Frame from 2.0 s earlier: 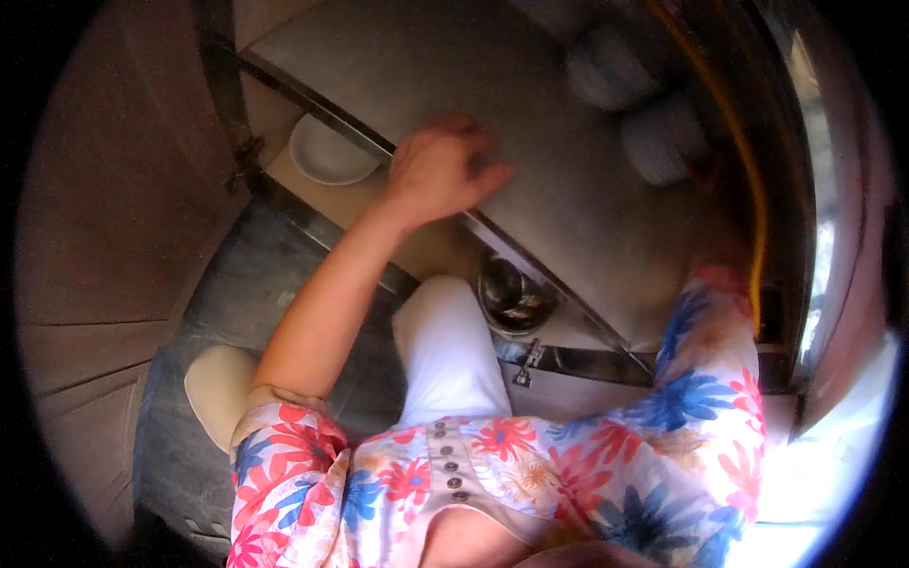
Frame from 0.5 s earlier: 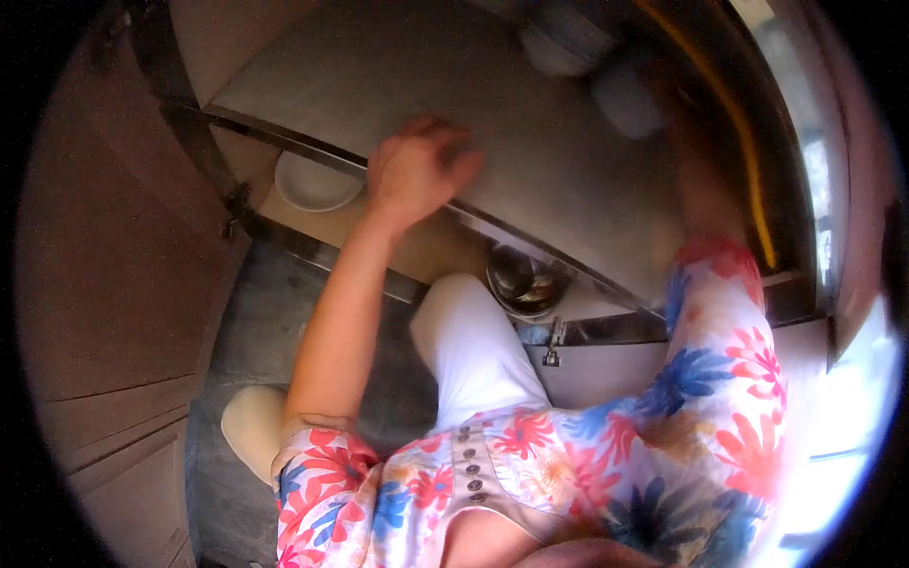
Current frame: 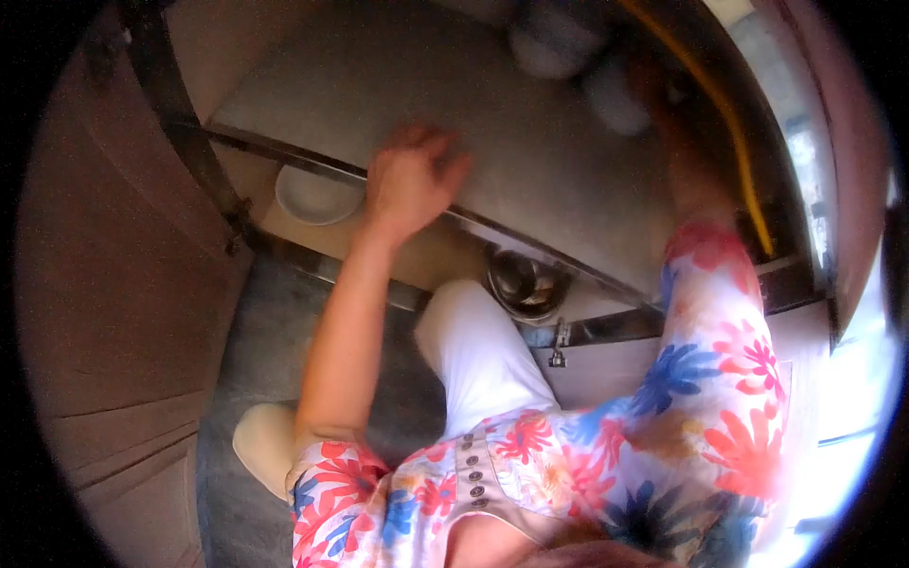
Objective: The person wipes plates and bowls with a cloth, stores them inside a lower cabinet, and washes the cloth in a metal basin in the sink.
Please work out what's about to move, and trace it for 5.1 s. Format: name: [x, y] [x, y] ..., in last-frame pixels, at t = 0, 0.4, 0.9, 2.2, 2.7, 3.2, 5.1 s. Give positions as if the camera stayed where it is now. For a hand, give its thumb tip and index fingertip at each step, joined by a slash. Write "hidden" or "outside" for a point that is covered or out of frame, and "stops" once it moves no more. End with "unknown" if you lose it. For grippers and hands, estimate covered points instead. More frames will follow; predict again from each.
stack of white patterned bowls: [621, 94] [648, 78] [648, 80] [628, 72] [628, 72] [628, 72] hidden
left hand: [464, 161]/[450, 138] [465, 149]/[457, 128] [466, 156]/[457, 133] [481, 132]/[479, 121] [414, 548]/[509, 481] outside/[653, 500] unknown
right hand: [627, 66]/[625, 49] [587, 102]/[585, 80] [603, 105]/[598, 82] [563, 138]/[566, 117] [544, 80]/[542, 59] [559, 81]/[552, 59] [635, 438]/[614, 430]

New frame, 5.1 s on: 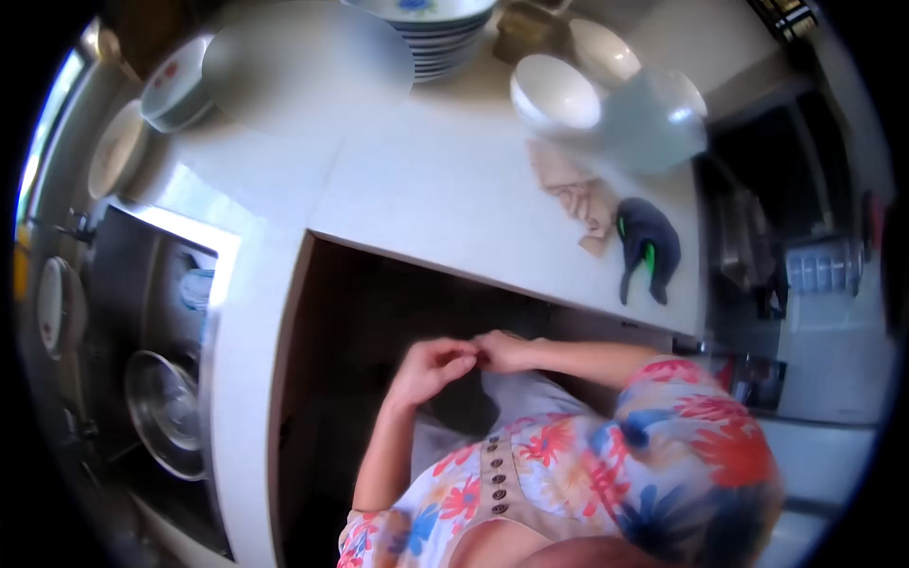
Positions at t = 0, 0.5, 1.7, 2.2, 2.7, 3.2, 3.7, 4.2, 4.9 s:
clear glass bowl: [653, 116] [652, 102] [578, 154] [581, 149] [570, 159] [515, 163] [478, 154] [452, 140] [468, 141]
clear glass bowl: hidden hidden [670, 92] [670, 92] [670, 92] [668, 93] [704, 82] [724, 78] [689, 82]
right hand: [522, 351]/[512, 346] [722, 115]/[722, 143] [704, 118]/[690, 114] [688, 89]/[656, 84] [748, 103]/[745, 100] [705, 110]/[692, 109] [730, 100]/[716, 98] [732, 108]/[720, 109] [717, 104]/[713, 113]

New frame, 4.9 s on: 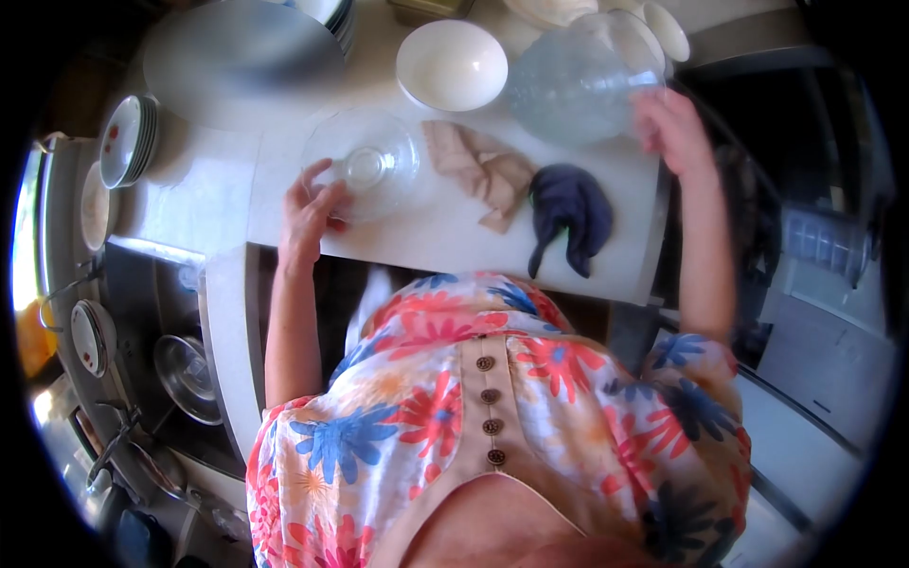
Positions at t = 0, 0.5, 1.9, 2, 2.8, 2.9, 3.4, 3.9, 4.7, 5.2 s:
clear glass bowl: [364, 166] [362, 165] [362, 165] [362, 165] hidden hidden hidden hidden [216, 259] [189, 384]
clear glass bowl: [604, 68] [572, 82] hidden hidden hidden hidden hidden hidden hidden hidden
stack of clear glass bowls: [574, 88] [571, 88] [552, 154] [465, 174] [148, 318] [150, 307] [146, 298] stops
blue and grey dishcloth: [189, 277] [189, 277] [189, 277] [189, 277] [189, 277] [189, 277] [189, 277] [189, 277] [189, 277] [198, 294]
left hand: [339, 183]/[331, 165] [296, 183]/[291, 165] [475, 236]/[435, 157] [358, 289]/[348, 188] [136, 373]/[151, 334] [138, 358]/[152, 323] [138, 346]/[148, 314] [200, 281]/[199, 279] [169, 355]/[170, 325] [192, 404]/[180, 395]
right hand: [640, 93]/[635, 103] [614, 88]/[626, 92] [604, 192]/[586, 135] [545, 200]/[524, 141] [147, 316]/[143, 307] [148, 303]/[146, 297] [138, 295]/[143, 274] [241, 201]/[245, 178] [238, 239]/[247, 227] [198, 299]/[189, 292]

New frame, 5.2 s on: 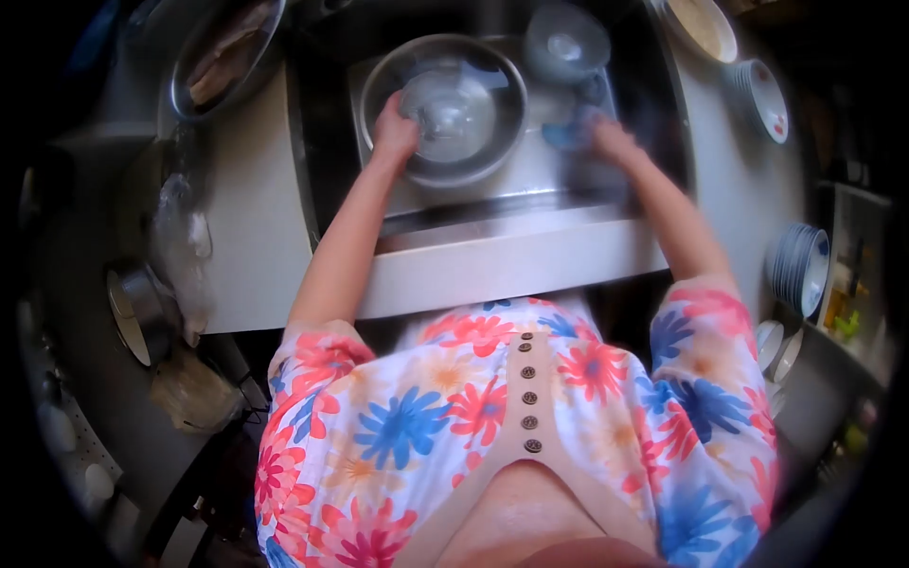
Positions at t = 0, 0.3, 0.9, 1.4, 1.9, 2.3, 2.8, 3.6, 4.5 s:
blue and grey dishcloth: [575, 133] [582, 132] [456, 107] [503, 123] [495, 120] [443, 117] [456, 115] [442, 124] [463, 144]
left hand: [413, 124]/[407, 94] [418, 120]/[410, 92] [405, 121]/[393, 97] [416, 106]/[405, 102] [405, 104]/[414, 107] [391, 88]/[412, 92] [403, 95]/[416, 106] stops
right hand: [587, 146]/[581, 123] [586, 129]/[591, 128] [457, 101]/[466, 92] [446, 152]/[428, 127] [441, 132]/[426, 127] [430, 58]/[431, 73] [429, 77]/[437, 80] [413, 100]/[420, 93] [439, 94]/[439, 96]

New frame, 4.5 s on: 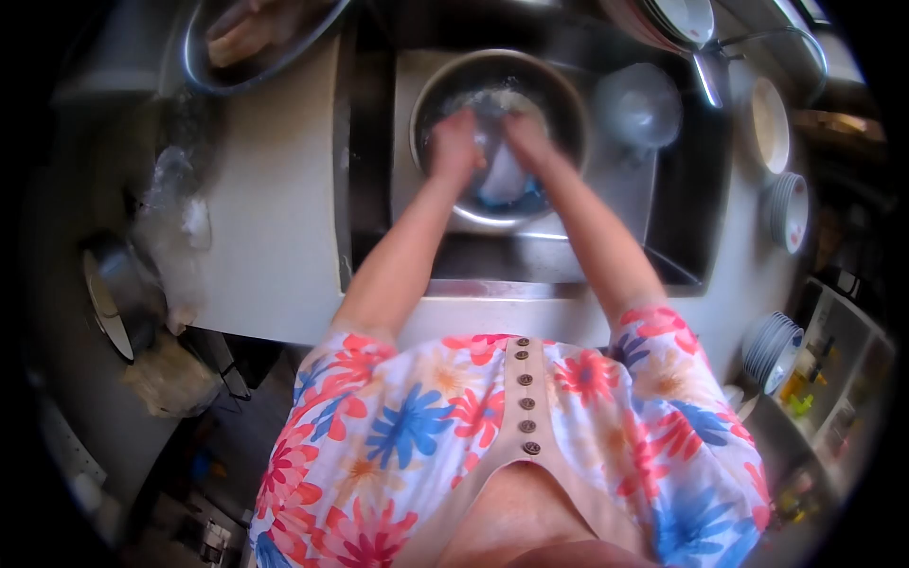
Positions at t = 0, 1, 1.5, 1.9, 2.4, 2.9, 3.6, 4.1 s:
blue and grey dishcloth: [506, 173] [492, 154] [506, 153] [519, 152] [503, 154] [494, 157] [520, 184] hidden
left hand: [465, 106]/[471, 129] [473, 132]/[470, 130] [476, 119]/[463, 123] [463, 104]/[477, 117] [451, 107]/[461, 127] [438, 106]/[452, 121] [440, 103]/[451, 124] [523, 163]/[523, 156]
right hand: [502, 120]/[498, 120] [499, 160]/[494, 149] [491, 170]/[486, 149] [535, 93]/[520, 111] [487, 111]/[493, 108] [494, 194]/[493, 192] [528, 125]/[525, 124] [519, 125]/[518, 138]

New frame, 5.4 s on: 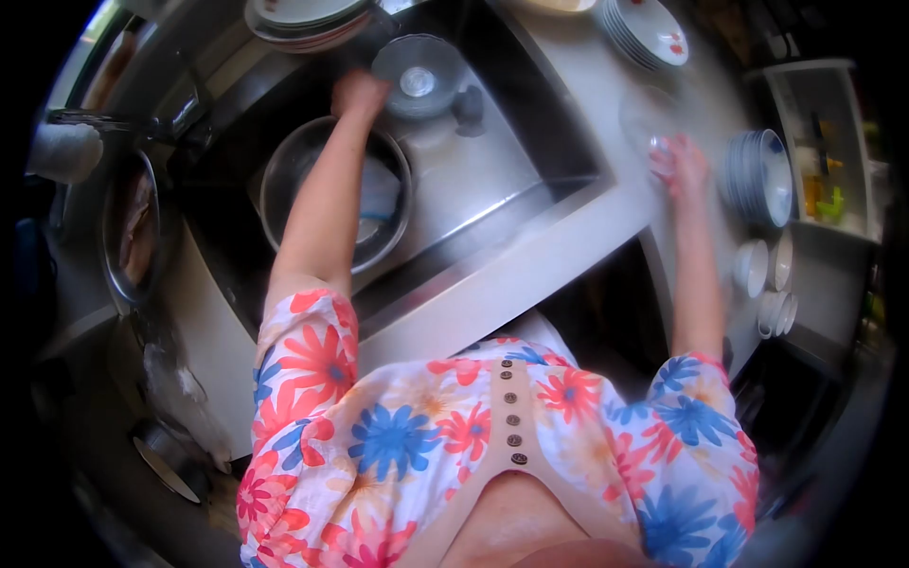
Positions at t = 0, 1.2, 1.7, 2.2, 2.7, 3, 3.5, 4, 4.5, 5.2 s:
clear glass bowl: [658, 131] hidden [645, 144] [645, 144] [645, 144] [645, 144] [645, 144] [645, 144] [645, 144] hidden
clear glass bowl: [418, 77] [334, 198] [338, 184] [347, 189] [329, 202] [330, 208] [334, 200] [333, 199] [311, 193] [326, 199]
blue and grey dishcloth: [374, 199] [338, 198] [342, 176] [342, 196] [324, 209] [353, 198] [296, 209] [295, 194] [355, 187] [347, 182]
left hand: [389, 84]/[372, 90] [308, 214]/[295, 198] [310, 192]/[307, 189] [307, 194]/[313, 195] [291, 189]/[310, 186] [300, 198]/[308, 208] [302, 203]/[309, 200] [302, 201]/[311, 203] [273, 206]/[283, 211] [289, 203]/[298, 194]
right hand: [669, 142]/[676, 135] [337, 192]/[333, 185] [330, 233]/[319, 217] [340, 231]/[329, 225] [314, 168]/[322, 175] [345, 166]/[362, 162] [309, 227]/[304, 213] [308, 206]/[307, 191] [364, 164]/[372, 170] [312, 183]/[323, 164]

